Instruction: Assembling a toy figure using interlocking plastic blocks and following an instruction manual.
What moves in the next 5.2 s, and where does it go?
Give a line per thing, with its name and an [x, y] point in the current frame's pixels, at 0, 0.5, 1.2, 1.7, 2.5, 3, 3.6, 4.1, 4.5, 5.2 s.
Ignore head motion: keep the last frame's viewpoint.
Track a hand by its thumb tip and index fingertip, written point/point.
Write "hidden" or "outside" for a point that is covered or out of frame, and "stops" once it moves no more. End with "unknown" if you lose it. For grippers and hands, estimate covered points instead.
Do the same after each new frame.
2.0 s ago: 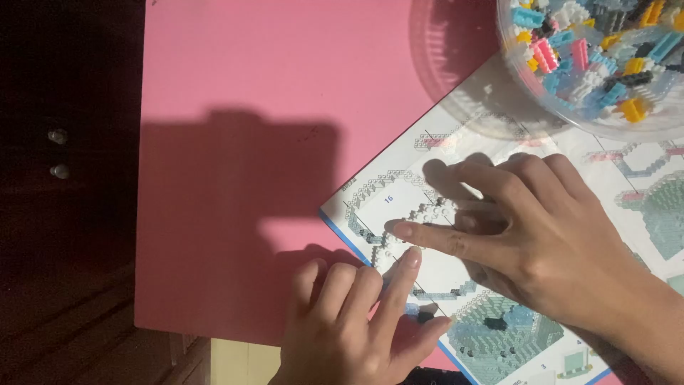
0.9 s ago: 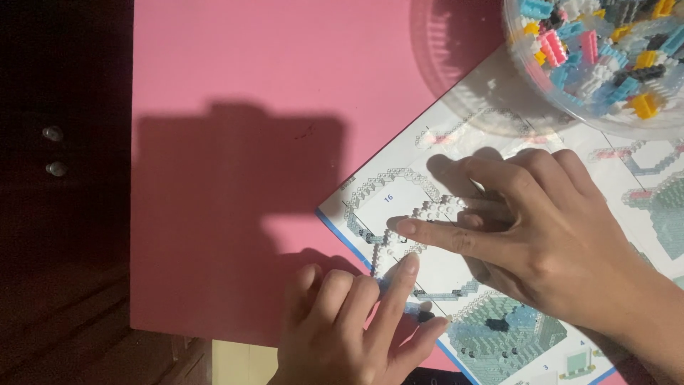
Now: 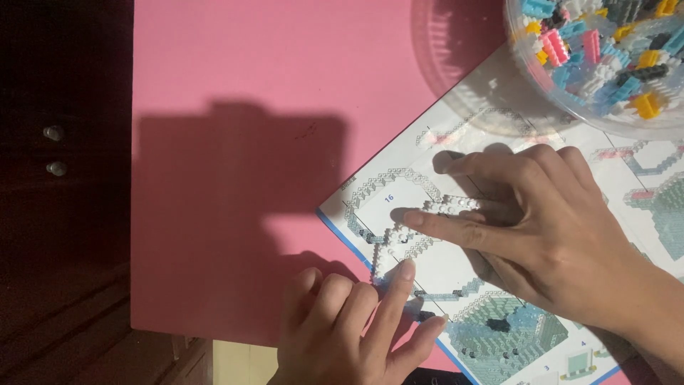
white and translucent blue block ring: [456, 261] [456, 261] [456, 261] [456, 261] [456, 261] [456, 261] [488, 276] [536, 343] [490, 312] [466, 259]
left hand: [439, 312]/[407, 262] [414, 304]/[385, 264] [426, 305]/[407, 261] [420, 300]/[378, 247] [389, 302]/[366, 260] [383, 326]/[371, 284] [421, 304]/[380, 252] outside [384, 381]/[417, 375] [381, 283]/[366, 303]
right hand: [465, 238]/[410, 221] [464, 238]/[413, 219] [460, 241]/[412, 219] [465, 242]/[413, 218] [464, 238]/[415, 219] [466, 233]/[416, 217] [490, 243]/[486, 224] [633, 339]/[669, 280] [631, 332]/[665, 238] [546, 251]/[558, 180]

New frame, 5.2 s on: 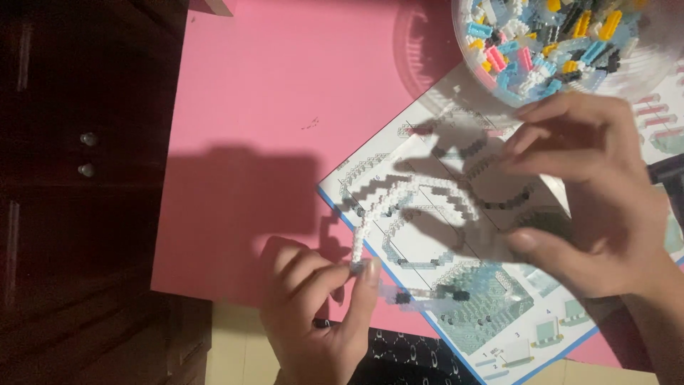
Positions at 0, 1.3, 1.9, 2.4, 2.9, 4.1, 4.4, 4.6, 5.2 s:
white and translucent blue block ring: [436, 237] [423, 234] stops
left hand: [370, 264]/[356, 277] [364, 285]/[351, 252] [362, 287]/[359, 272] [362, 294]/[361, 289] [364, 292]/[363, 285] [380, 301]/[372, 292] [372, 295]/[383, 292] [371, 296]/[384, 291] [388, 319]/[403, 309]
right hand: [506, 233]/[508, 173] [449, 216]/[442, 181] [447, 217]/[444, 183] [444, 217]/[442, 179] [444, 218]/[441, 180] stops

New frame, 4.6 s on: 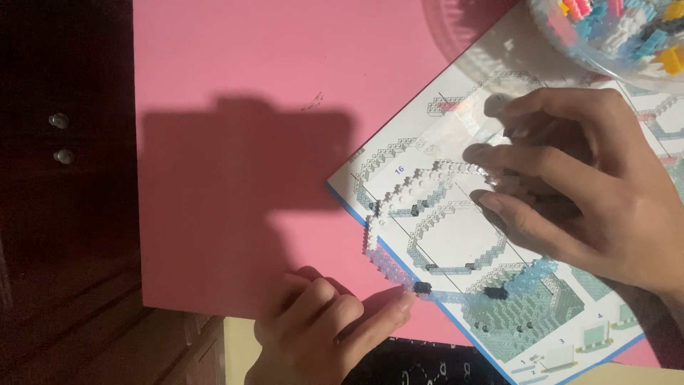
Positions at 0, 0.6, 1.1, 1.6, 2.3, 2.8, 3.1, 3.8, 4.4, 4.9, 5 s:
left hand: [389, 290]/[406, 288] [410, 317]/[428, 308] [421, 303]/[435, 289] [423, 292]/[425, 266] [435, 286]/[361, 237] [444, 293]/[366, 236] [411, 277]/[367, 231] [385, 280]/[373, 231] [395, 270]/[371, 224] [389, 270]/[369, 224] [404, 284]/[369, 233]
right hand: [485, 202]/[480, 157] [482, 201]/[476, 155] [480, 201]/[476, 153] [480, 202]/[474, 156] [478, 204]/[471, 155] [479, 201]/[473, 155] [480, 198]/[472, 155] [480, 198]/[473, 152] [479, 200]/[473, 152] [498, 205]/[493, 169] [452, 184]/[448, 168]

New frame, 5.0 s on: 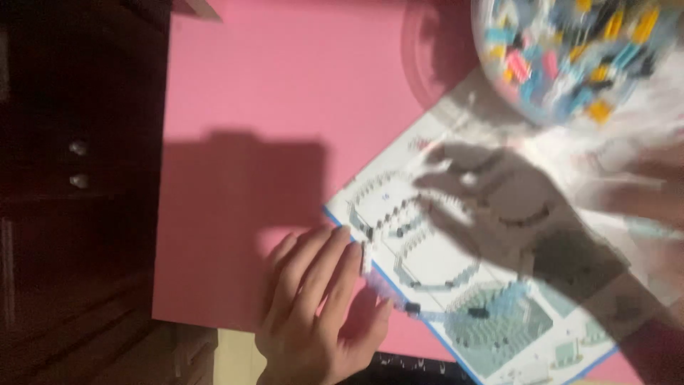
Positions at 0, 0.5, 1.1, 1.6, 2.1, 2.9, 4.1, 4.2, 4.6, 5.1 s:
left hand: [389, 290]/[358, 243] [365, 275]/[356, 240] [375, 292]/[362, 235] [362, 279]/[359, 237] [360, 276]/[359, 238] [377, 290]/[361, 230] [369, 273]/[361, 228] [369, 272]/[362, 229] [369, 275]/[364, 227] [327, 303]/[329, 234]
right hand: [434, 204]/[431, 190] [427, 195]/[415, 176] [451, 284]/[442, 272] [482, 320]/[439, 307] [479, 299]/[439, 278] [526, 196]/[513, 174] [478, 219]/[480, 187] [480, 219]/[479, 185] [482, 220]/[483, 187] [429, 276]/[398, 234]

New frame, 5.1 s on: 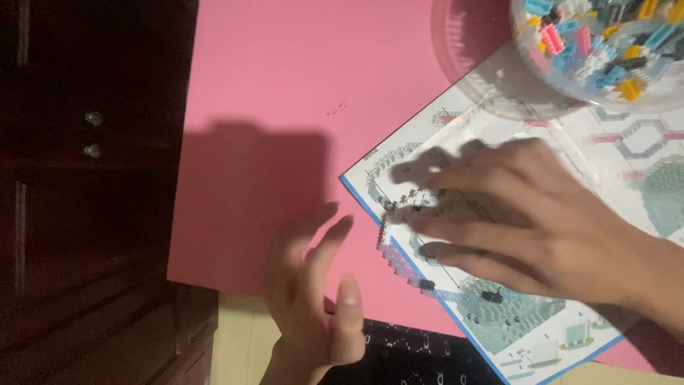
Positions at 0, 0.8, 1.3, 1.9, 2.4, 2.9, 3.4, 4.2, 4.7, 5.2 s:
white and translucent blue block ring: [460, 237] [480, 288] [484, 276] [467, 340] [474, 339] [503, 292] [511, 286] [504, 281] [496, 280] [493, 278]
left hand: [349, 288]/[349, 221] [442, 285]/[424, 250] [472, 246]/[459, 232] [450, 331]/[449, 313] [453, 323]/[449, 319] [438, 262]/[462, 255] [460, 254]/[474, 250] [485, 265]/[487, 253] [482, 261]/[482, 248] [479, 259]/[482, 246]
right hand: [446, 269]/[417, 225] [484, 239]/[477, 220] [511, 208]/[501, 201] [494, 305]/[486, 299] [492, 312]/[489, 299] [527, 218]/[493, 209] [529, 196]/[502, 197] [499, 232]/[491, 223] [498, 233]/[485, 230] [496, 230]/[482, 227]

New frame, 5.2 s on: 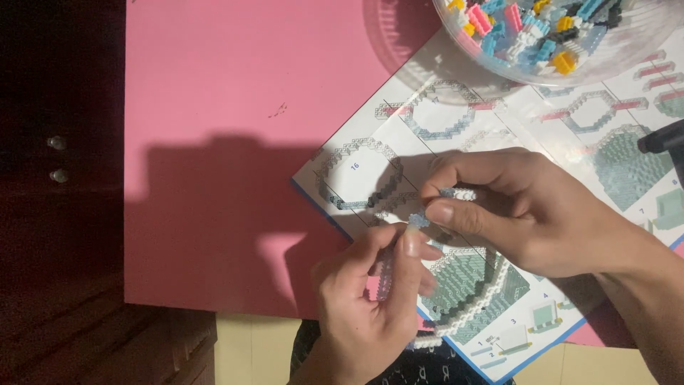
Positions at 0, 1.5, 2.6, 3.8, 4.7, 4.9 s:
left hand: [416, 248]/[417, 236] [419, 241]/[418, 254] [395, 225]/[410, 222] [401, 232]/[429, 256] [400, 236]/[422, 253] [400, 237]/[422, 251]
right hand: [435, 219]/[423, 217] [435, 231]/[424, 235] [445, 232]/[414, 214] [443, 240]/[435, 230] stops

